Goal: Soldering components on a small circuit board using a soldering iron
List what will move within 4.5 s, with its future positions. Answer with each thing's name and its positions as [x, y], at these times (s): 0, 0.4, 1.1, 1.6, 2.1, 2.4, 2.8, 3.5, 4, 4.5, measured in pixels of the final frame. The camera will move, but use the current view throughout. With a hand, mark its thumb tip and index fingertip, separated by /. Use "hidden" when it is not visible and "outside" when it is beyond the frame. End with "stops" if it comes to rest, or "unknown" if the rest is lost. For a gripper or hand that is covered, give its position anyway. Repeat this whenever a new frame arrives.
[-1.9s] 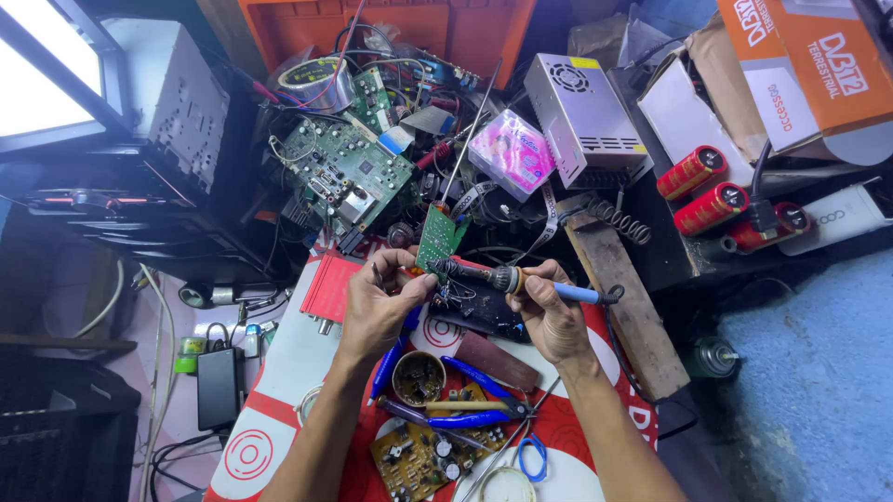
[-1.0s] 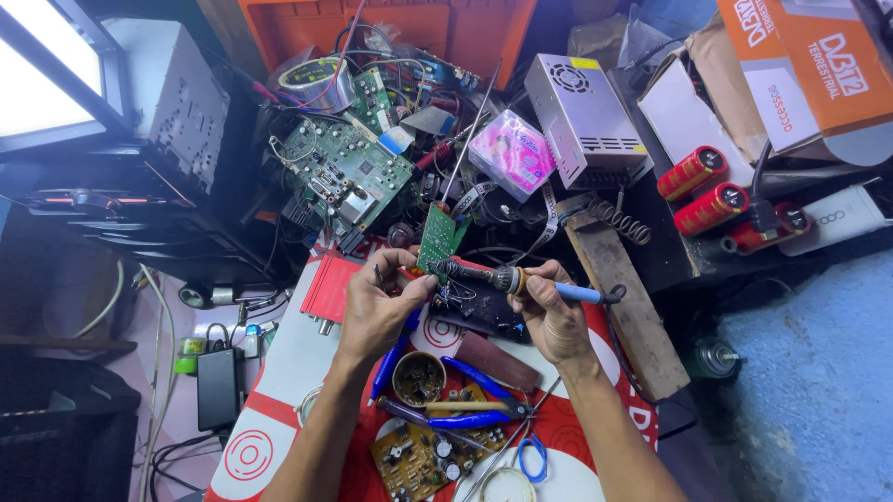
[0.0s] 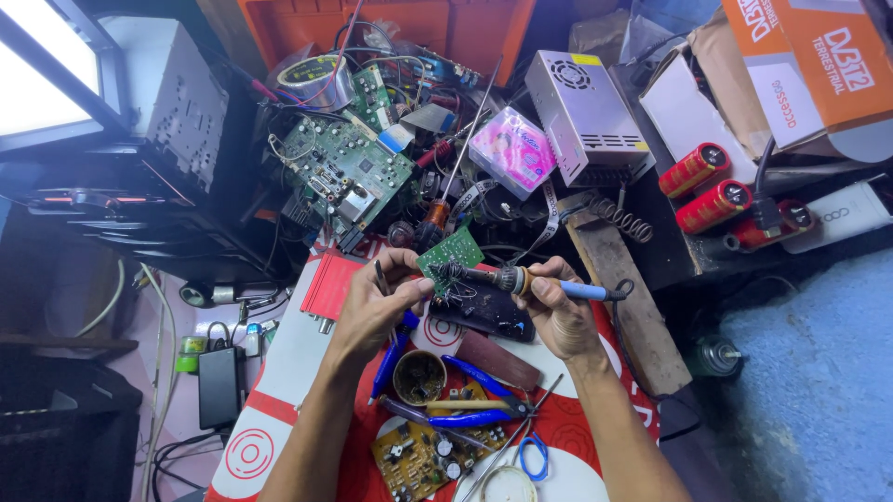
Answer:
small green circuit board: [449, 257] [449, 258] [441, 247] [446, 257] [445, 260] [447, 260] [447, 260] [447, 256] [453, 263] [470, 268]
thin dark tweezers: [381, 278] [381, 278] [376, 275] [378, 275] [376, 273] [378, 275] [379, 275] [377, 273] [383, 280] [405, 290]
left hand: [432, 282]/[424, 267] [430, 282]/[422, 267] [431, 281]/[419, 266] [429, 279]/[421, 265] [418, 279]/[416, 265] [420, 280]/[419, 266] [423, 279]/[420, 266] [422, 274]/[417, 262] [424, 278]/[423, 266] [449, 290]/[442, 275]
right hand: [533, 283]/[533, 275] [533, 284]/[534, 274] [532, 285]/[534, 276] [534, 285]/[536, 278] [536, 283]/[534, 275] [536, 283]/[534, 275] [535, 283]/[533, 275] [533, 281]/[531, 272] [550, 287]/[541, 253] [521, 315]/[520, 278]

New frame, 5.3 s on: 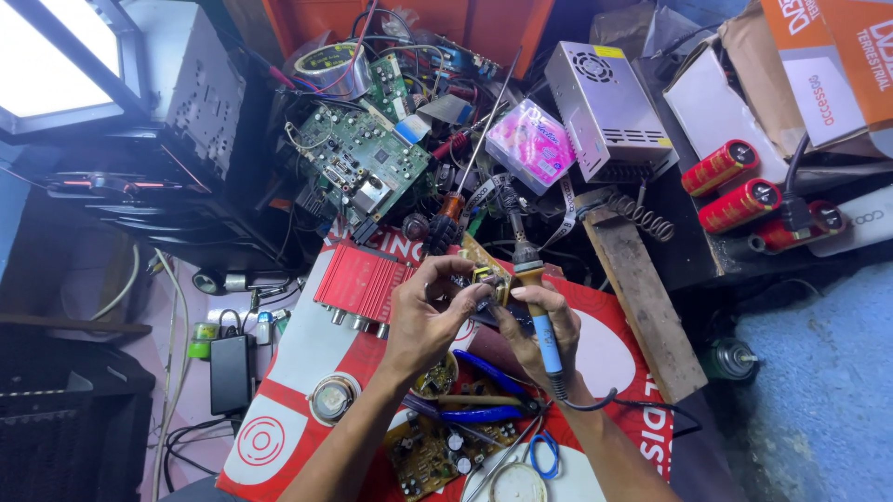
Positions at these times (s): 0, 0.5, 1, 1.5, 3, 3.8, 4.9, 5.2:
small green circuit board: [484, 266] [484, 265] [485, 264] [486, 262] [472, 255] [472, 253] [451, 238] [448, 238]
blue-handled soldering iron: [533, 286] [532, 296] [533, 295] [538, 297] [589, 289] [580, 292] [589, 294] [589, 295]
left hand: [483, 286]/[470, 270] [495, 288]/[480, 270] [485, 288]/[472, 265] [477, 291]/[473, 260] [451, 271]/[464, 253] [453, 272]/[462, 253] [463, 279]/[444, 249] [466, 278]/[447, 249]
right hand: [501, 311]/[519, 298] [497, 304]/[515, 300] [496, 306]/[514, 301] [494, 313]/[519, 307] [623, 278]/[586, 275] [611, 277]/[575, 278] [624, 282]/[587, 281] [624, 280]/[587, 282]

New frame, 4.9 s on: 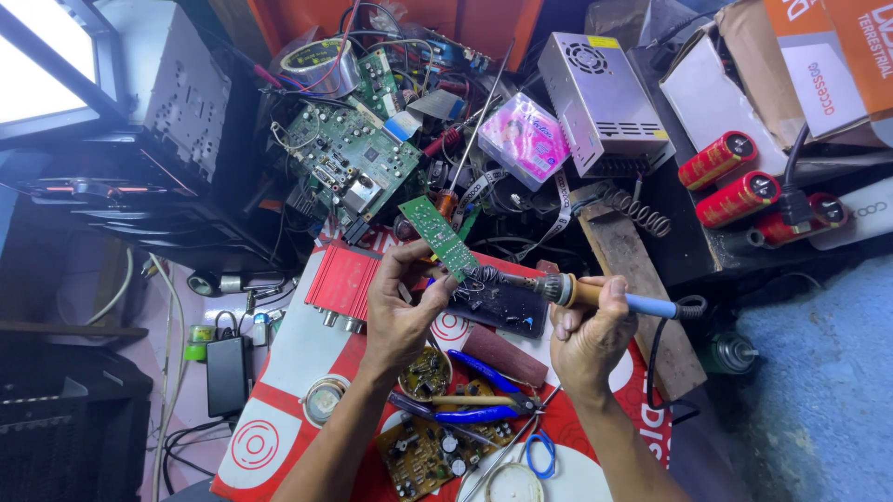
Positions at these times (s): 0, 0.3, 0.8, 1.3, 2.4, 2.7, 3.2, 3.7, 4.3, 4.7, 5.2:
blue-handled soldering iron: [582, 293] [582, 294] [581, 304] [583, 316] [585, 315] [580, 319] [579, 310] [582, 310] [588, 306] stops
right hand: [617, 280]/[580, 280] [617, 278]/[580, 280] [606, 293]/[585, 294] [608, 308]/[592, 310] [613, 310]/[596, 307] [607, 318]/[593, 318] [602, 308]/[592, 304] [607, 307]/[591, 304] [618, 300]/[594, 301] stops

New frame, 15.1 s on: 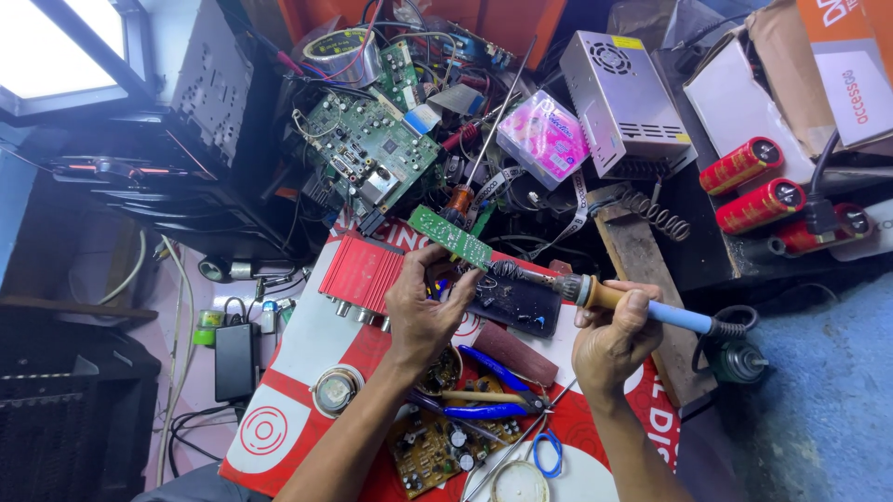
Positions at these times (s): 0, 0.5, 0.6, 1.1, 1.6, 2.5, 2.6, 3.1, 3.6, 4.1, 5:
small green circuit board: [449, 237] [449, 235] [449, 235] [450, 237] [456, 238] [467, 237] [466, 236] [467, 234] [462, 233] [458, 233] [450, 237]
blue-handled soldering iron: [604, 296] [601, 294] [601, 294] [601, 295] [600, 292] [610, 306] [606, 310] [581, 339] [581, 336] [579, 333] [594, 317]
right hand: [641, 291]/[608, 288] [637, 290]/[605, 288] [636, 290]/[605, 289] [636, 289]/[604, 287] [620, 284]/[604, 285] [634, 301]/[622, 298] [628, 310]/[617, 303] [586, 355]/[599, 335] [587, 348]/[597, 331] [587, 344]/[595, 327] [603, 320]/[597, 307]

